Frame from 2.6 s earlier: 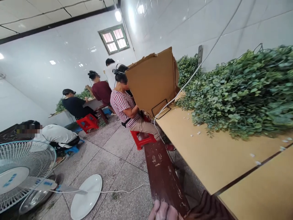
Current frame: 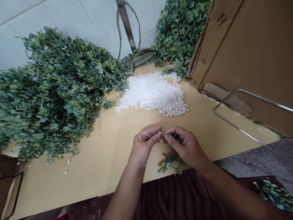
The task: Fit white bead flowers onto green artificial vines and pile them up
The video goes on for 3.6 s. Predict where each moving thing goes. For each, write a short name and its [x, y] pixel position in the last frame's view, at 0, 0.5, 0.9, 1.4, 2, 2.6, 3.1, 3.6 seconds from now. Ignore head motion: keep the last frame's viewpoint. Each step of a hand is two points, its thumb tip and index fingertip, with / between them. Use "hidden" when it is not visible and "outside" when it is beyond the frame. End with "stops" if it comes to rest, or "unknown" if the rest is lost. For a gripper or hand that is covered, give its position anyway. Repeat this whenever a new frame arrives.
white bead flower: [160, 133] [161, 134] [162, 135] [162, 135] [163, 135] [163, 135] stops
left hand: [164, 135]/[161, 129] [163, 135]/[161, 130] [162, 136]/[165, 132] [161, 136]/[164, 132] [162, 136]/[165, 133] [162, 136]/[167, 135] [164, 136]/[167, 134] [165, 136]/[164, 134]

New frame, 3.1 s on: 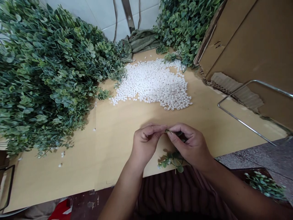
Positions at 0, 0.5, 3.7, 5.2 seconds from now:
green artificial vine sprig: [103, 94] [103, 94] [99, 100] [152, 131]
left hand: [165, 130]/[168, 128] [165, 131]/[165, 128] [97, 99]/[100, 102] [145, 137]/[143, 129]
right hand: [169, 133]/[168, 136] [169, 133]/[167, 137] [172, 133]/[169, 123] [154, 124]/[156, 123]

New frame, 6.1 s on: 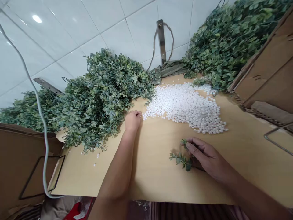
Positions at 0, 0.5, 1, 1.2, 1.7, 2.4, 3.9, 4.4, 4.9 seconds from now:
green artificial vine sprig: [184, 158] [188, 158] [189, 159] [190, 160] [189, 160] [190, 160] [192, 158] [195, 157] [193, 160]
white bead flower: hidden [175, 140] [182, 145] [182, 146] [183, 146] [183, 145] [190, 148] [195, 148] [192, 149]
white bead flower: hidden hidden hidden hidden hidden hidden hidden [177, 142] [181, 149]
left hand: [139, 115]/[142, 115] [178, 143]/[176, 137] [186, 148]/[182, 143] [186, 147]/[182, 143] [187, 148]/[183, 144] [182, 145]/[180, 140] [163, 118]/[166, 118] [179, 142]/[175, 138] [185, 152]/[182, 146]
right hand: [185, 144]/[183, 150] [186, 148]/[188, 157] [188, 149]/[186, 156] [188, 150]/[187, 157] [187, 149]/[188, 157] [186, 147]/[186, 154] [190, 151]/[187, 153] [191, 150]/[190, 155] [188, 153]/[187, 155]

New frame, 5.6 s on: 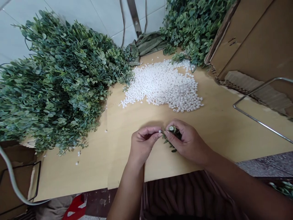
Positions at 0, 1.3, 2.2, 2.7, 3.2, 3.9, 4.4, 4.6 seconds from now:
green artificial vine sprig: [171, 138] [172, 140] [178, 143] [171, 144] [180, 153] [185, 153] [187, 162] [186, 163]
left hand: [165, 133]/[160, 130] [169, 134]/[164, 133] [167, 132]/[164, 129] [167, 132]/[164, 131] [164, 127]/[165, 127] [145, 103]/[147, 102] [163, 131]/[158, 126] [164, 131]/[160, 126]
right hand: [166, 132]/[168, 135] [167, 133]/[168, 137] [193, 131]/[183, 152] [162, 136]/[166, 129] [163, 129]/[161, 132] [170, 122]/[168, 128] [167, 131]/[173, 142] [166, 132]/[170, 141]

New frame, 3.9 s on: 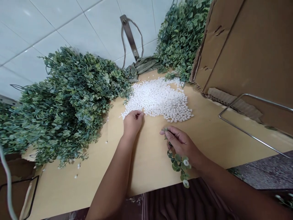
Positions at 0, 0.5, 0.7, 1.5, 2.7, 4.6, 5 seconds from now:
green artificial vine sprig: [177, 160] [179, 169] [179, 170] [177, 169] [181, 172] hidden hidden
green artificial vine sprig: hidden hidden hidden hidden hidden [129, 94] [154, 121]
left hand: [143, 115]/[144, 114] [157, 140]/[154, 136] [158, 140]/[156, 136] [159, 141]/[157, 136] [160, 138]/[158, 135] [118, 89]/[115, 91] [146, 114]/[141, 112]
right hand: [163, 132]/[162, 137] [161, 140]/[167, 150] [161, 141]/[165, 150] [161, 142]/[170, 149] [159, 140]/[158, 147] [219, 154]/[211, 155] [162, 124]/[153, 113]

